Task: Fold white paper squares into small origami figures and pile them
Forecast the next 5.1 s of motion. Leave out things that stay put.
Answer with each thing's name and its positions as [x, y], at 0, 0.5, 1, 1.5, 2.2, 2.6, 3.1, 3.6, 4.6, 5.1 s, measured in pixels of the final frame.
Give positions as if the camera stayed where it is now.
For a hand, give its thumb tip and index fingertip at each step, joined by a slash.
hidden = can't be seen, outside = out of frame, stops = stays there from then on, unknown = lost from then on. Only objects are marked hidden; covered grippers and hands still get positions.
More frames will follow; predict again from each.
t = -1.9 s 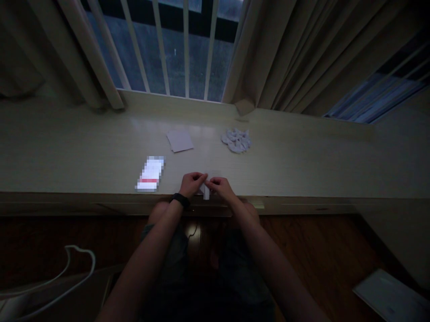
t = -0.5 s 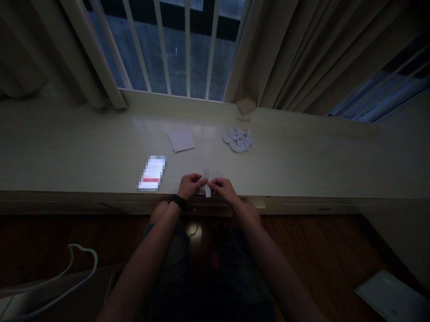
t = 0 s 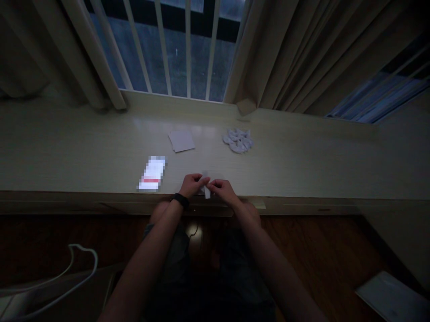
folded white origami paper: [206, 188] [203, 186] [203, 186] [196, 177] [211, 186] [211, 188] [211, 187] [209, 185] [217, 174] [206, 183]
left hand: [210, 178]/[201, 185] [204, 175]/[198, 182] [204, 174]/[198, 182] [197, 168]/[196, 173] [209, 185]/[208, 184] [211, 186]/[210, 184] [212, 186]/[211, 185] [206, 184]/[205, 184] [202, 183]/[201, 187] [208, 181]/[205, 183]
right hand: [208, 185]/[210, 191] [205, 186]/[207, 193] [206, 188]/[208, 193] [216, 191]/[217, 195] [213, 187]/[214, 189] [215, 186]/[213, 187] [215, 186]/[211, 186] [224, 186]/[221, 182] [227, 177]/[224, 177] [209, 186]/[208, 185]

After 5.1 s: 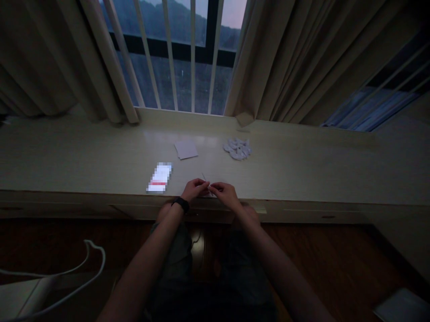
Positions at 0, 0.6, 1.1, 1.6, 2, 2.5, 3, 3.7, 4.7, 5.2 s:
right hand: [210, 188]/[209, 187] [210, 186]/[209, 186] [212, 187]/[210, 182] [215, 185]/[212, 180] [218, 187]/[215, 182] [217, 184]/[217, 184] [212, 188]/[215, 183] [213, 187]/[216, 181] [211, 189]/[213, 177] [217, 192]/[212, 189]

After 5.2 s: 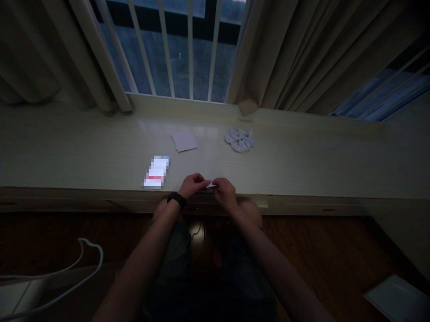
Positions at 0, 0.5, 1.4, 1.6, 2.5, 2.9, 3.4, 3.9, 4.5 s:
left hand: [210, 182]/[205, 183] [209, 185]/[210, 185] [205, 184]/[210, 183] [210, 189]/[211, 184] [209, 177]/[206, 180] [212, 185]/[207, 180] [213, 188]/[208, 186] [212, 186]/[207, 188] [213, 189]/[206, 192]
right hand: [217, 188]/[212, 185] [218, 190]/[212, 188] [218, 189]/[211, 184] [214, 183]/[214, 180] [213, 181]/[217, 174] [211, 181]/[213, 178] [212, 179]/[213, 180] stops

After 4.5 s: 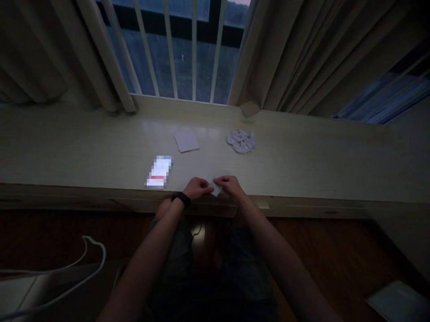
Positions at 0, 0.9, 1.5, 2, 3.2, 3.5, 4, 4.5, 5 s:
left hand: [214, 189]/[208, 193] [214, 183]/[211, 184] [214, 183]/[212, 185] [213, 179]/[210, 182] [211, 184]/[210, 179] [210, 185]/[210, 181] [209, 186]/[209, 185] [209, 184]/[209, 183] [212, 181]/[211, 180]

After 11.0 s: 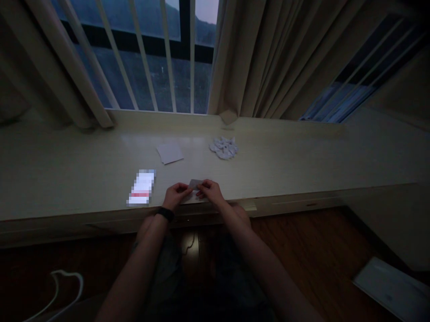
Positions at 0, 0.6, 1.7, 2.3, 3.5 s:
left hand: [193, 190]/[189, 189] [198, 188]/[195, 182] stops

